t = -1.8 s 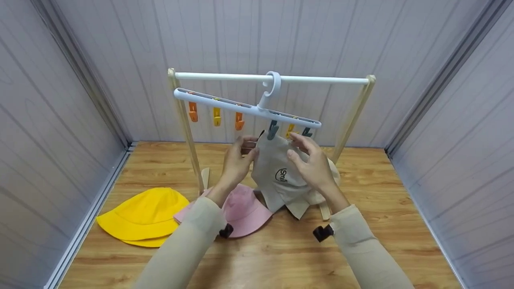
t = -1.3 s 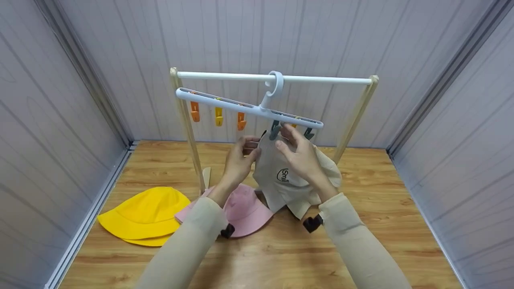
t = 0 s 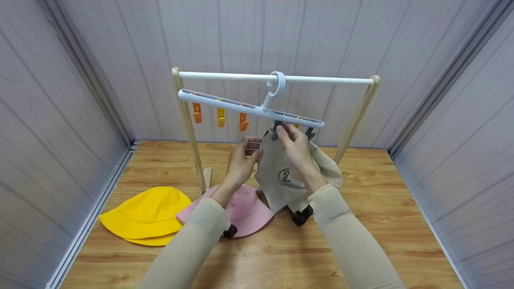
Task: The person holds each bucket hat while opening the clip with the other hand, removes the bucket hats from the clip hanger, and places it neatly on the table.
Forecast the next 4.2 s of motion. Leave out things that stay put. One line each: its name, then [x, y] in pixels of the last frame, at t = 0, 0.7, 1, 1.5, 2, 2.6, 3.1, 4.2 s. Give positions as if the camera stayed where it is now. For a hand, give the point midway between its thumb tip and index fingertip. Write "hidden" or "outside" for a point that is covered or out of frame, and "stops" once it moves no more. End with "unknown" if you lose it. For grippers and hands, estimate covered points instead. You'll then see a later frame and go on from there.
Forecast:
left hand: [259, 144] [260, 145] [260, 146] [259, 146] [260, 146] [260, 147] [259, 149] [255, 154]

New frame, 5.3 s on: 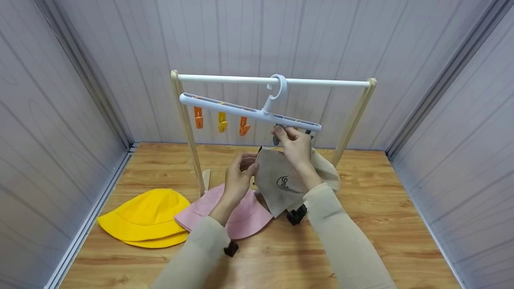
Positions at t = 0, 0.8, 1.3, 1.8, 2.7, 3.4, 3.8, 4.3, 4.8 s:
right hand: [273, 126] [276, 125] [276, 125] [276, 126] [279, 128] [303, 144] [327, 154] [330, 173] [322, 186]

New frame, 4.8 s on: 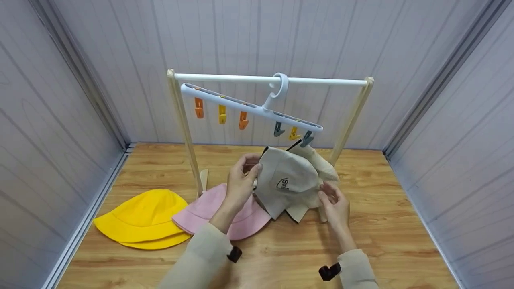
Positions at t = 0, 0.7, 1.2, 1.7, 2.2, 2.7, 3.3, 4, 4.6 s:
grey bucket hat with smile logo: [285, 181] [284, 181] [285, 181] [291, 185] [294, 195] [295, 210] [299, 220] [301, 225] [298, 221]
left hand: [259, 160] [258, 161] [254, 160] [251, 165] [248, 177] [248, 198] [250, 209] [254, 223] [253, 228]
right hand: [320, 185] [308, 189] [311, 188] [325, 184] [329, 188] [329, 194] [327, 198] [323, 201] [315, 192]

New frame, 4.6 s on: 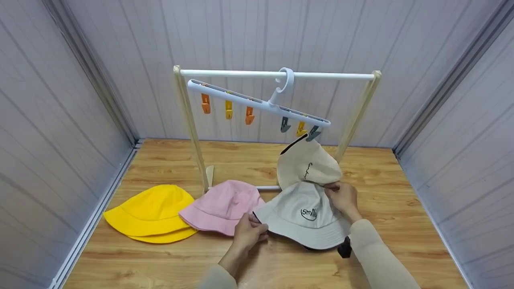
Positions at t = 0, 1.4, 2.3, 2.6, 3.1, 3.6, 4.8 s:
left hand: [261, 222] [261, 230] [254, 218] [250, 200] [257, 172] [267, 155] [290, 145]
right hand: [323, 187] [322, 188] [328, 186] [336, 178] [334, 160] [330, 146] [328, 140]

